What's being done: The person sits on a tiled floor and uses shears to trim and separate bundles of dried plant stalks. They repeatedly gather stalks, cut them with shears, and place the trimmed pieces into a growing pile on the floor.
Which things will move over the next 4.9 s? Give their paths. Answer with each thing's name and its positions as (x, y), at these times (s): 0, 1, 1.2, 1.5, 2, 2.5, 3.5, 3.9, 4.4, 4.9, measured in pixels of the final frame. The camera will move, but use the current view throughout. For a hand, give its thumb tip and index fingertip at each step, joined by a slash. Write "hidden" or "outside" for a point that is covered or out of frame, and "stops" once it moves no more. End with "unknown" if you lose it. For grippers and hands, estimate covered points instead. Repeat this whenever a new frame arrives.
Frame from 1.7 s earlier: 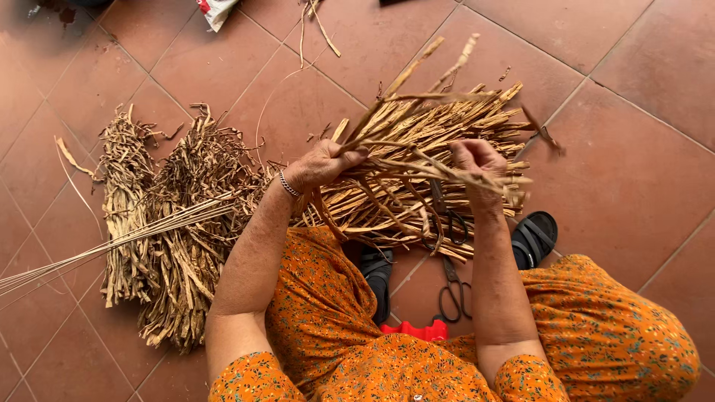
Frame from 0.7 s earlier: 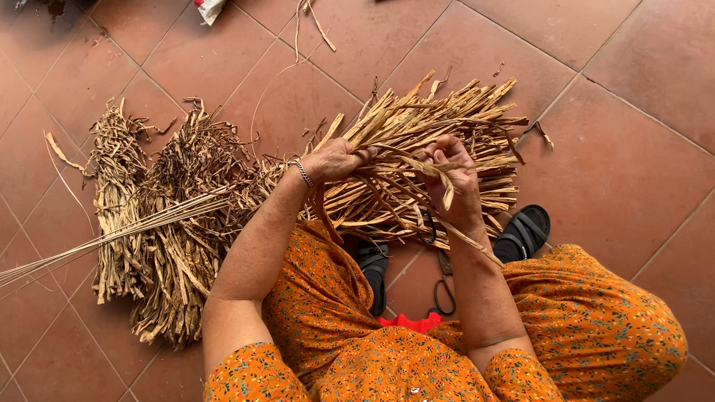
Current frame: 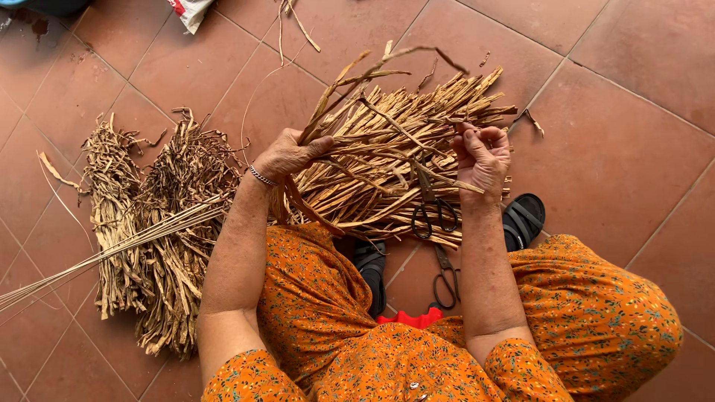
small bunch of long pale dried stalks: (313, 140) (291, 139) (289, 139) (290, 140) (272, 106) (306, 106) (686, 108) (651, 146) (637, 150) (637, 150)
left hand: (330, 142)/(331, 149) (314, 131)/(316, 149) (311, 139)/(314, 150) (311, 155)/(310, 159) (311, 98)/(309, 114) (311, 56)/(322, 64) (457, 134)/(459, 114) (358, 189)/(358, 172) (338, 193)/(334, 174) (361, 181)/(333, 153)
right hand: (472, 133)/(484, 132) (436, 156)/(436, 158) (414, 171)/(413, 165) (404, 169)/(401, 168) (461, 134)/(463, 132) (357, 183)/(358, 148) (609, 167)/(629, 155) (568, 205)/(628, 204) (455, 222)/(457, 215) (449, 241)/(449, 228)

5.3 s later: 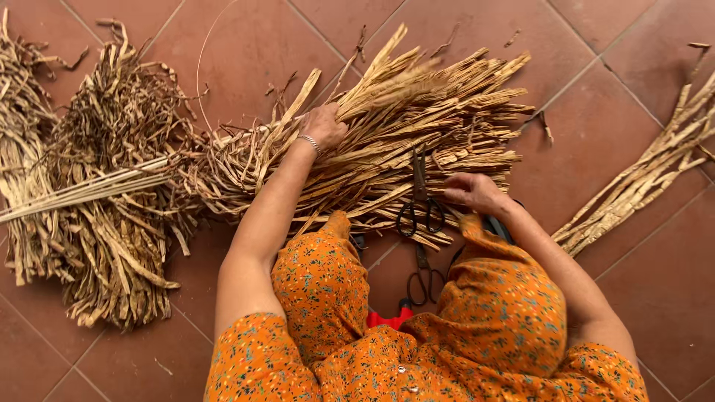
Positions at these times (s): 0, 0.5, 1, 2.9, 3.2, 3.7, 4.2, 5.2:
bunch of brown dried stalks with curly tips: (346, 109) (395, 149) (401, 141) (686, 155) (562, 138) (453, 152) (457, 167) (452, 171)
left hand: (341, 129)/(341, 127) (377, 158)/(393, 143) (325, 188)/(331, 148) (295, 157)/(292, 146) (384, 133)/(393, 112) (388, 67)/(396, 40) (394, 87)/(415, 96) (427, 117)/(434, 108)
right hand: (443, 192)/(444, 181) (440, 120)/(425, 116) (483, 105)/(474, 101) outside (599, 93)/(581, 70) (434, 144)/(427, 122) (446, 153)/(435, 140) (444, 162)/(427, 156)

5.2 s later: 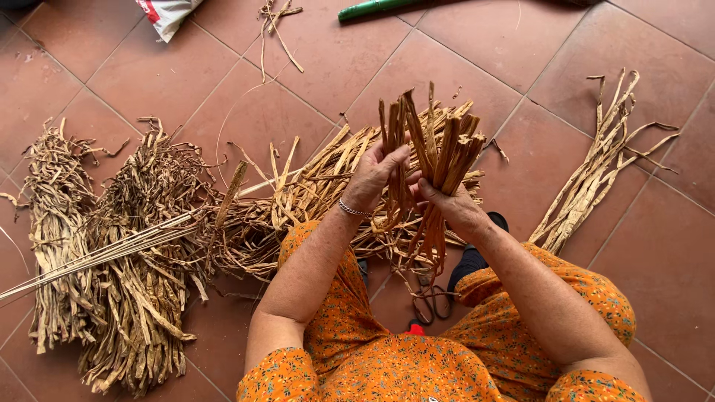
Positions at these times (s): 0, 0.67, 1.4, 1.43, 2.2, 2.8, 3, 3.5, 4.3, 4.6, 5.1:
bunch of brown dried stalks with curly tips: (430, 190) (419, 190) (409, 190) (410, 191) (425, 192) (435, 203) (435, 197) (421, 201) (259, 145) (213, 192) (242, 223)
left hand: (402, 151)/(407, 145) (396, 141)/(402, 138) (384, 143)/(392, 137) (384, 143)/(392, 136) (439, 196)/(436, 177) (448, 211)/(450, 180) (446, 203)/(443, 177) (437, 180)/(441, 160) (51, 56)/(121, 95) outside (36, 298)/(79, 286)
right hand: (421, 180)/(408, 181) (416, 178)/(406, 179) (408, 175)/(399, 170) (406, 176)/(399, 170) (407, 205)/(403, 201) (471, 159)/(464, 121) (453, 174)/(444, 133) (427, 171)/(434, 116) (363, 198)/(366, 190) (362, 182)/(370, 171) (360, 168)/(365, 163)

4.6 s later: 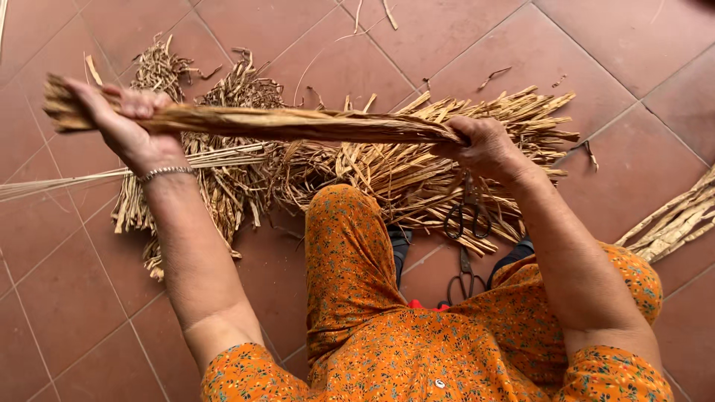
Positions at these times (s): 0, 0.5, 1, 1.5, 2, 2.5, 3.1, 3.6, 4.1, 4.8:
bunch of brown dried stalks with curly tips: (290, 124) (306, 164) (348, 176) (371, 173) (333, 183) (328, 176) (306, 143) (287, 142) stops
large black shears: (468, 201) (468, 201) (468, 201) (468, 201) (469, 207) (470, 204) (471, 205) (479, 199) (355, 189) (355, 176)
left hand: (61, 84)/(112, 100) (126, 183)/(159, 183) (302, 164)/(274, 133) (370, 184)/(369, 183) (342, 162)/(341, 176) (342, 157)/(336, 168) (321, 130)/(317, 136) (300, 123)/(300, 133) (301, 124)/(300, 134) (295, 124)/(296, 133)
right hand: (433, 151)/(443, 142) (432, 137)/(439, 133) (417, 157)/(417, 160) (461, 132)/(444, 127) (474, 218)/(490, 211) (469, 217)/(489, 204) (459, 221)/(483, 204) (483, 187)/(464, 193) (368, 185)/(347, 197) (365, 169)/(345, 191)

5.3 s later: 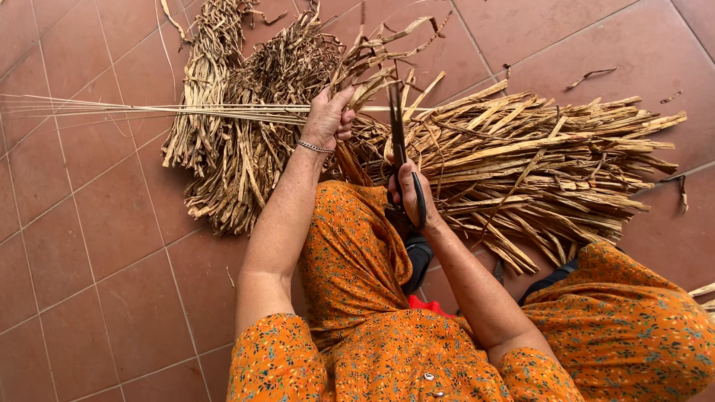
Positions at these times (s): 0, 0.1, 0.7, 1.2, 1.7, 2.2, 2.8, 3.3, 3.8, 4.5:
bunch of brown dried stalks with curly tips: (335, 106) (337, 107) (336, 111) (338, 110) (343, 104) (348, 103) (361, 97) (354, 90) (363, 91) (382, 101)
large black shears: (401, 159) (397, 157) (403, 154) (409, 151) (403, 155) (411, 154) (429, 155) (420, 162) (456, 147) (497, 138)
left hand: (351, 87)/(350, 90) (353, 89)/(352, 90) (355, 96)/(349, 104) (359, 99)/(354, 105) (358, 96)/(355, 101) (361, 88)/(356, 96) (380, 85)/(380, 92) (366, 68)/(363, 78) (380, 81)/(378, 87) (408, 103)/(408, 103)
right hand: (407, 164)/(390, 155) (404, 164)/(386, 159) (407, 161)/(390, 160) (410, 158)/(398, 159) (405, 164)/(395, 171) (406, 165)/(401, 152) (425, 161)/(421, 147) (422, 167)/(415, 154) (464, 155)/(437, 151) (517, 148)/(477, 138)

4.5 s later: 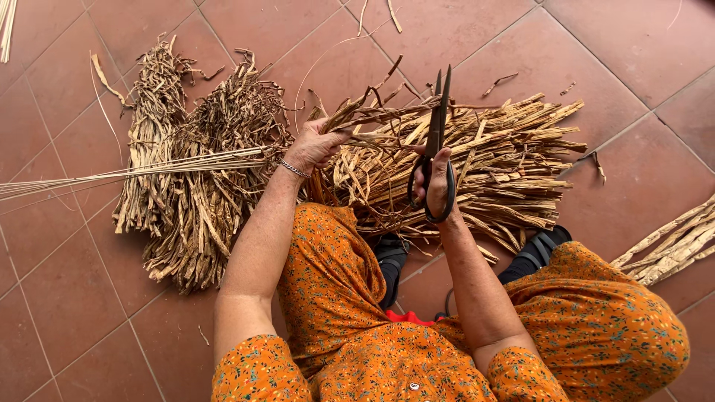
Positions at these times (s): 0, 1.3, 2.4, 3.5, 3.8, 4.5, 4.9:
bunch of brown dried stalks with curly tips: (324, 132) (304, 128) (307, 132) (331, 135) (337, 143) stops
large black shears: (435, 147) (384, 178) (398, 170) (418, 171) (420, 170) (419, 163) (424, 167)
left hand: (349, 130)/(349, 130) (323, 115)/(315, 125) (324, 123)/(325, 130) (351, 128)/(355, 136) (363, 146)/(361, 159) (369, 140)/(370, 151) (372, 150)/(372, 152)
right hand: (452, 152)/(418, 150) (410, 174)/(365, 183) (416, 170)/(377, 176) (407, 181)/(418, 153) (407, 181)/(420, 150) (416, 172)/(416, 170) (412, 177)/(427, 153)

